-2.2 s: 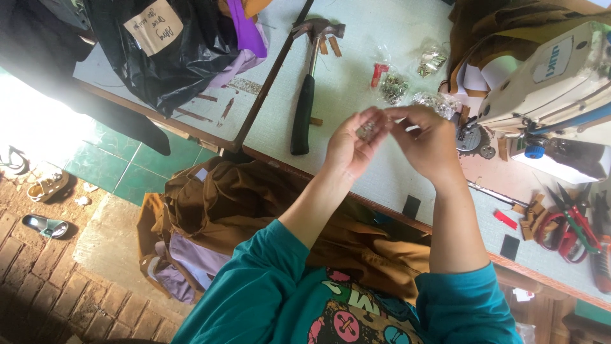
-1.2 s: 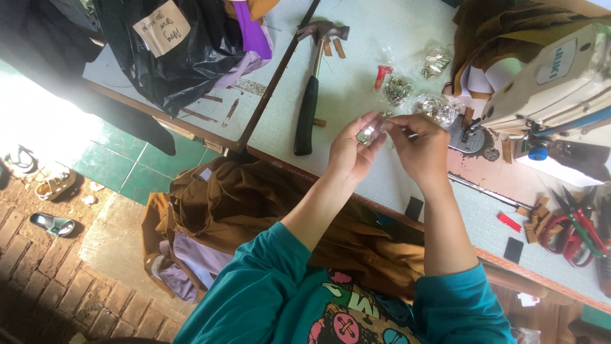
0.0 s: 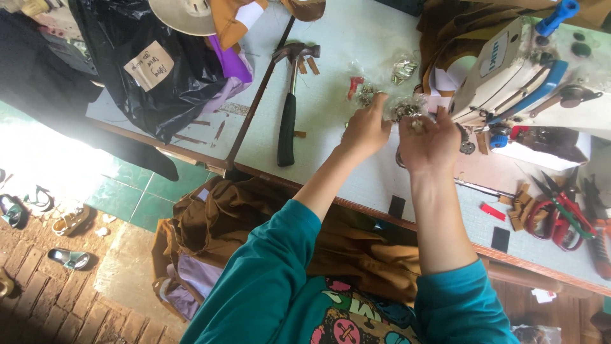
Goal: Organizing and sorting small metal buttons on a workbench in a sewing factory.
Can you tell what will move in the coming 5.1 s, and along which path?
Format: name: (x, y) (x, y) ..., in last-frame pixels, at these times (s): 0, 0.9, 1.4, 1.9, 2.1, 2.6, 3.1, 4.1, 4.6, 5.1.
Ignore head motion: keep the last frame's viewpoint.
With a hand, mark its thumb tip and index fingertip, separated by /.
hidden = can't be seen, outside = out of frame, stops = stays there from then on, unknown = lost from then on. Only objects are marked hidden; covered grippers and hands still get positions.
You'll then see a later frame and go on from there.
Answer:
left hand: (389, 124)/(388, 98) (387, 125)/(386, 103) (343, 143)/(343, 132) (347, 137)/(344, 130) (355, 131)/(348, 124) (337, 117)/(367, 122) (303, 116)/(327, 105) stops
right hand: (449, 110)/(429, 112) (440, 110)/(413, 117) (374, 153)/(370, 148) (385, 149)/(382, 142) (389, 150)/(386, 146) (369, 132)/(370, 128) (353, 153)/(356, 144) (342, 124)/(341, 120) (358, 144)/(356, 144) (355, 131)/(354, 129)

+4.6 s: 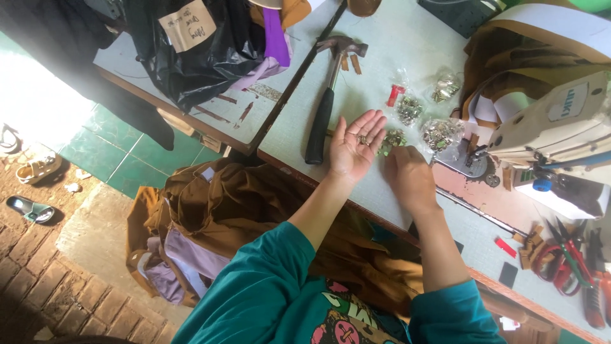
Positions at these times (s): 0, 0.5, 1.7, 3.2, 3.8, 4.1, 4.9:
handful of small metal buttons: (363, 140) (365, 140) (366, 138) (389, 156) (422, 162) (440, 166) hidden
left hand: (339, 117)/(371, 110) (340, 117)/(372, 110) (346, 117)/(369, 109) (371, 128)/(396, 129) (452, 143)/(457, 137) (425, 139)/(425, 127) (436, 134)/(432, 122)
right hand: (394, 157)/(391, 157) (394, 143)/(394, 141) (387, 159)/(389, 160) (404, 152)/(403, 148) (441, 154)/(426, 144) (469, 154)/(450, 148) (511, 135)/(463, 135)

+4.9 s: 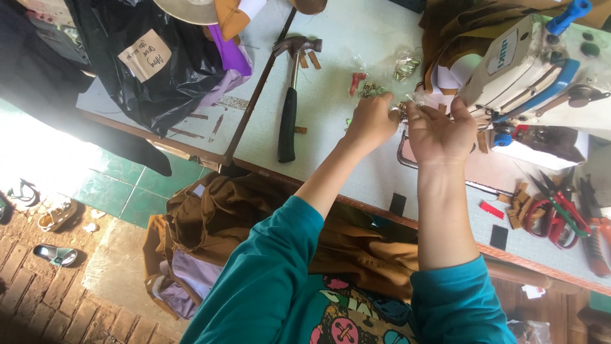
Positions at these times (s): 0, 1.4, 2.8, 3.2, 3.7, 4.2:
left hand: (396, 113)/(393, 102) (356, 121)/(356, 117) (305, 120)/(329, 110) (296, 122)/(328, 112) stops
right hand: (465, 99)/(426, 108) (371, 139)/(377, 137) (363, 135)/(361, 135) (356, 116)/(355, 113) (351, 133)/(349, 133) (383, 132)/(378, 130)

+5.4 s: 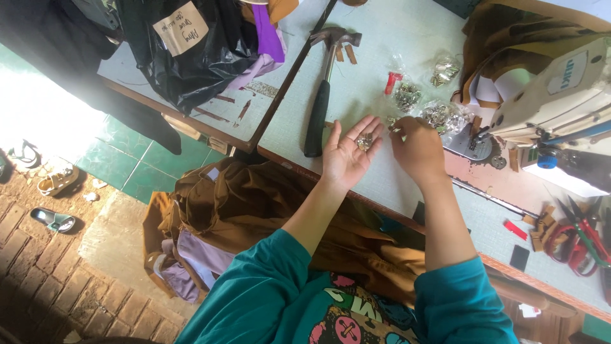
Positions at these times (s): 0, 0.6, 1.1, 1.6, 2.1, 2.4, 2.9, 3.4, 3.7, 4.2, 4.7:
handful of small metal buttons: (364, 141) (379, 149) (430, 155) (445, 139) hidden hidden hidden hidden hidden hidden hidden
left hand: (332, 121)/(369, 115) (365, 127)/(386, 126) (453, 124)/(459, 121) (419, 119)/(417, 107) (431, 120)/(427, 104) (428, 118)/(425, 106) (383, 143)/(395, 137) (384, 148)/(396, 147) (395, 135)/(399, 130) (357, 115)/(391, 118) (344, 115)/(378, 111)
right hand: (396, 132)/(396, 128) (406, 138)/(409, 129) (438, 145)/(424, 137) (476, 129)/(454, 125) (511, 112)/(466, 117) (479, 124)/(464, 116) (392, 156)/(399, 151) (424, 154)/(422, 157) (416, 153)/(424, 147) (397, 134)/(401, 125) (407, 158)/(402, 158)

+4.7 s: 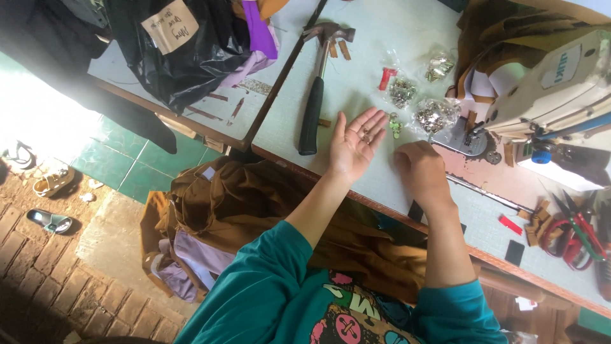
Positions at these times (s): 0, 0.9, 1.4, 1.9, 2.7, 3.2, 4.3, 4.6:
right hand: (403, 154)/(398, 154) (397, 126)/(397, 128) (400, 167)/(396, 159) (394, 135)/(388, 134) (397, 136)/(399, 138) (386, 122)/(385, 115) (401, 142)/(398, 143) (391, 133)/(387, 128)

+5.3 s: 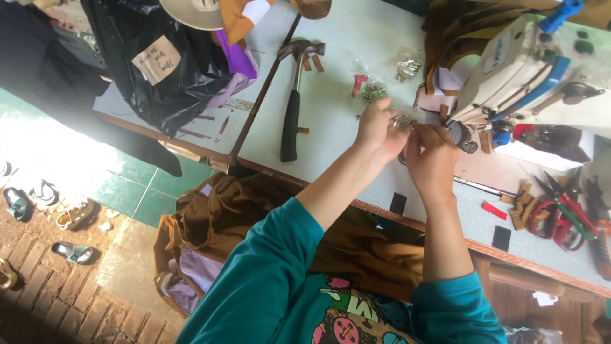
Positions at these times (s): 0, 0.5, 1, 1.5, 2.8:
left hand: (389, 95)/(398, 109) (390, 63)/(404, 66) (363, 127)/(374, 114) (357, 127)/(364, 119) (388, 94)/(394, 87)
right hand: (415, 128)/(414, 124) (424, 130)/(415, 126) (419, 134)/(421, 127) (418, 137)/(416, 131) (416, 143)/(423, 141)

